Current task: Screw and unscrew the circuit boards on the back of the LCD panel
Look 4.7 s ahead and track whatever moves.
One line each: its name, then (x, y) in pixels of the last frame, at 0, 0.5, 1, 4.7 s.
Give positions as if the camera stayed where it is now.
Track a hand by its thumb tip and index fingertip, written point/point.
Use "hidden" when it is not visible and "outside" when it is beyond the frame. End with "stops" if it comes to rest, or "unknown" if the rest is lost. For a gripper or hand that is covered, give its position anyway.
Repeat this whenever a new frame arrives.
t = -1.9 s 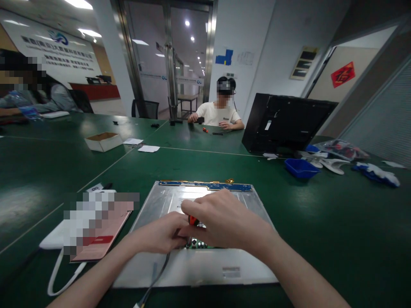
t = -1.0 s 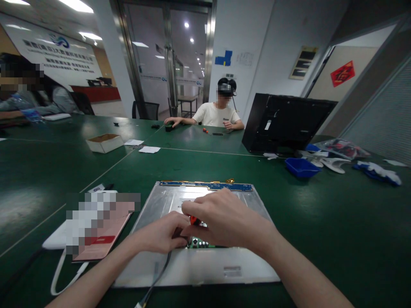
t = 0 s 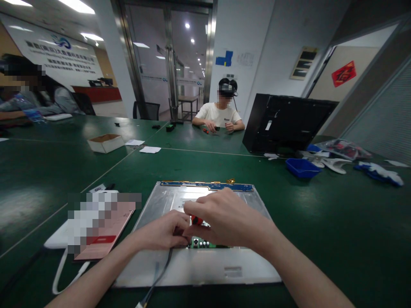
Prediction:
left hand: (186, 245)/(181, 247) (187, 245)/(189, 245) (186, 244)/(189, 244) (186, 245)/(192, 241)

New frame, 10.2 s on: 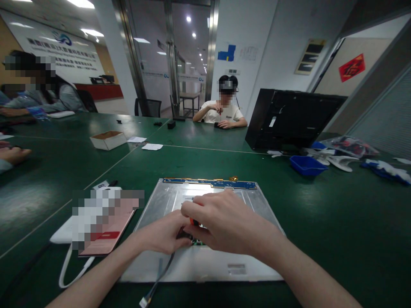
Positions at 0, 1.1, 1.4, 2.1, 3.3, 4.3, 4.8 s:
orange and black screwdriver: (193, 222) (195, 221) (194, 218) (198, 218) (203, 208) (197, 215) (195, 219)
right hand: (190, 224)/(193, 220) (190, 230)/(194, 220) (189, 224)/(192, 216) (196, 229)/(196, 220) (195, 216)/(200, 206) (190, 222)/(195, 214) (191, 228)/(194, 218)

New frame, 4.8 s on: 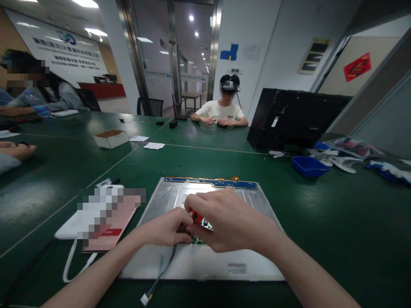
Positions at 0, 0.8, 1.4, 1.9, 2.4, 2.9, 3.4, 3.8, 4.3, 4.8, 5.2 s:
orange and black screwdriver: (196, 217) (212, 198) (245, 193) (247, 196) (254, 193) (253, 191) (253, 169) (257, 181) (248, 193) (247, 194) (244, 193)
right hand: (193, 227)/(195, 217) (203, 206)/(207, 194) (250, 187)/(249, 193) (253, 191)/(251, 197) (260, 189)/(256, 195) (259, 186)/(257, 192) (250, 174)/(252, 167) (259, 186)/(257, 179) (253, 196)/(248, 191) (250, 197)/(246, 192) (245, 197)/(241, 190)

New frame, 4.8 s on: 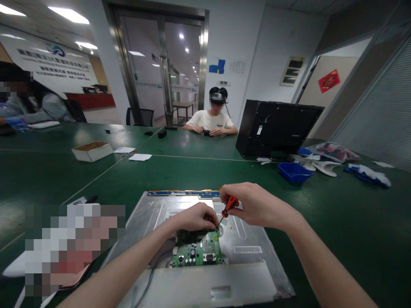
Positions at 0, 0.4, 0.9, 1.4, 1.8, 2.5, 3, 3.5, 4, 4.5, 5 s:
left hand: (216, 230)/(219, 230) (215, 229)/(219, 231) (214, 229)/(219, 230) (212, 228)/(218, 230) (213, 228)/(218, 229) (206, 214)/(209, 215) (212, 231)/(216, 231) stops
right hand: (231, 211)/(225, 206) (225, 211)/(220, 203) (222, 208)/(218, 201) (221, 208)/(219, 200) (223, 209)/(220, 202) (220, 208)/(225, 204) (221, 208)/(223, 204) (220, 209)/(222, 205) (222, 208)/(222, 204) (221, 207)/(220, 204) (218, 208)/(220, 204)

